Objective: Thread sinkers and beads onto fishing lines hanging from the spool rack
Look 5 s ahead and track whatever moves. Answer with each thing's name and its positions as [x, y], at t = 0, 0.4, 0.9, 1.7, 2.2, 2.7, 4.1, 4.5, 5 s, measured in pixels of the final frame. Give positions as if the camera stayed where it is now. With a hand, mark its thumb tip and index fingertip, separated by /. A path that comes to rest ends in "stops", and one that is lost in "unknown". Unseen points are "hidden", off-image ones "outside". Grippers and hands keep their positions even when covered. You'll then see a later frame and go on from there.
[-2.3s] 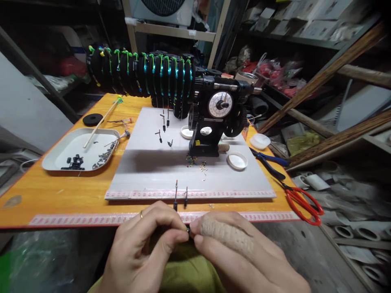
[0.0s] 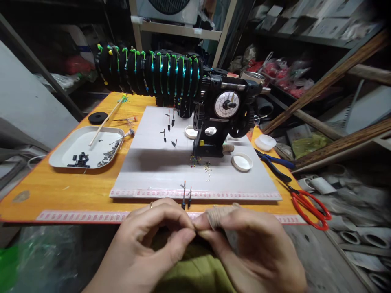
fishing line rig with black cylindrical sinker: [183, 205] [181, 200] [177, 198] [178, 199] stops
left hand: [189, 224]/[194, 232] [189, 218]/[189, 225] [180, 224]/[193, 225] [188, 225]/[184, 225] [185, 223]/[187, 230] [184, 224]/[193, 223] [187, 234]/[181, 241] [189, 229]/[187, 237] [187, 228]/[181, 232]
right hand: [207, 230]/[217, 231] [201, 222]/[192, 229] [199, 219]/[193, 226] [201, 220]/[192, 219] [200, 226]/[191, 221] [206, 225]/[196, 228] [198, 230]/[190, 239] [194, 223]/[191, 235] [198, 234]/[186, 222]

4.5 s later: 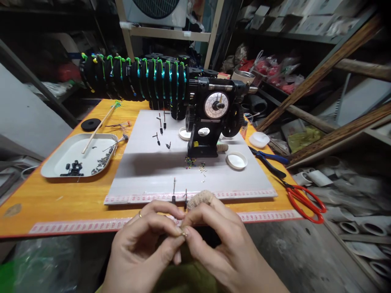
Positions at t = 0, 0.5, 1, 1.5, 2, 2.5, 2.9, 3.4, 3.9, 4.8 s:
fishing line rig with black cylindrical sinker: [173, 199] [173, 202] [161, 188] [171, 174] [172, 176] stops
left hand: [183, 232]/[180, 241] [180, 232]/[174, 236] [160, 212]/[165, 213] [159, 199]/[165, 199] [160, 194]/[163, 199] [159, 198]/[162, 199] [159, 197]/[162, 200] [159, 193]/[162, 199] [158, 192]/[161, 199] [156, 202]/[161, 206]
right hand: [188, 226]/[185, 239] [191, 237]/[178, 226] [181, 207]/[174, 209] [184, 194]/[179, 196] [189, 196]/[183, 195] [195, 196]/[189, 195] [196, 195]/[191, 196] [194, 196]/[190, 196] [193, 194]/[190, 195] [196, 201]/[191, 202]

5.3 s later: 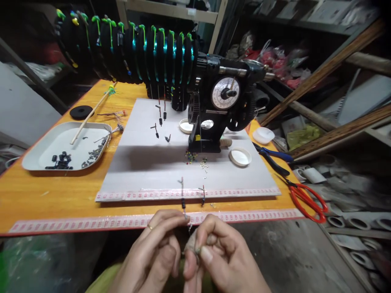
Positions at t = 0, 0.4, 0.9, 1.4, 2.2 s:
fishing line rig with black cylindrical sinker: [183, 204] [184, 217] [177, 212] [184, 204] hidden
left hand: [180, 238]/[194, 221] [201, 235]/[215, 242] [191, 225]/[203, 226] [196, 222]/[190, 232] unknown
right hand: [196, 244]/[200, 250] [207, 253]/[202, 257] [208, 275]/[203, 276] [199, 281]/outside [316, 204]/[307, 189]

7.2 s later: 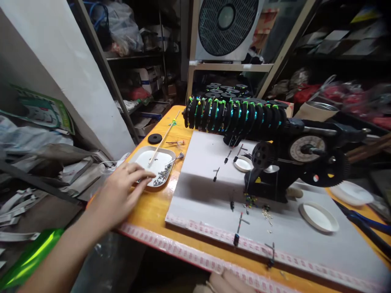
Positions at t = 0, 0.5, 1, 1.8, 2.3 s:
left hand: [147, 183]/[153, 183] [156, 168]/[156, 171] unknown

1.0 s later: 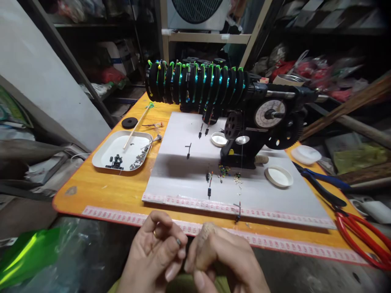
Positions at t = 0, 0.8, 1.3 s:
right hand: [195, 269]/[204, 287] [202, 275]/[207, 290] [204, 274]/[206, 289]

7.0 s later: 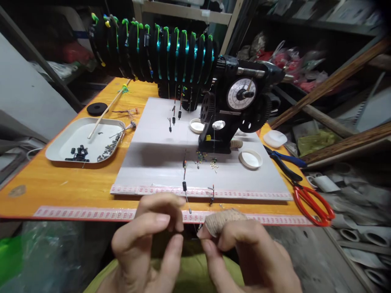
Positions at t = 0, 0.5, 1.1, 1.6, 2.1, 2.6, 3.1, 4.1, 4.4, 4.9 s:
small dark tackle piece: hidden hidden [190, 229] [190, 223] [189, 221] [188, 220] [187, 218] [183, 220] hidden hidden
left hand: [173, 233]/[173, 225] [190, 228]/[207, 233] [174, 222]/[182, 238] [177, 221]/[186, 226] [181, 225]/[189, 234] [182, 209]/[182, 221] [176, 216]/[185, 218] [176, 215]/[180, 221] [169, 217]/[176, 225] [179, 221]/[189, 227]
right hand: [214, 243]/[221, 259] [219, 232]/[227, 236] [211, 234]/[211, 248] [206, 249]/[191, 262] [197, 244]/[200, 240] [195, 216]/[186, 215] [193, 214]/[186, 220] [195, 221]/[184, 217] [200, 216]/[194, 221] [199, 218]/[197, 225]

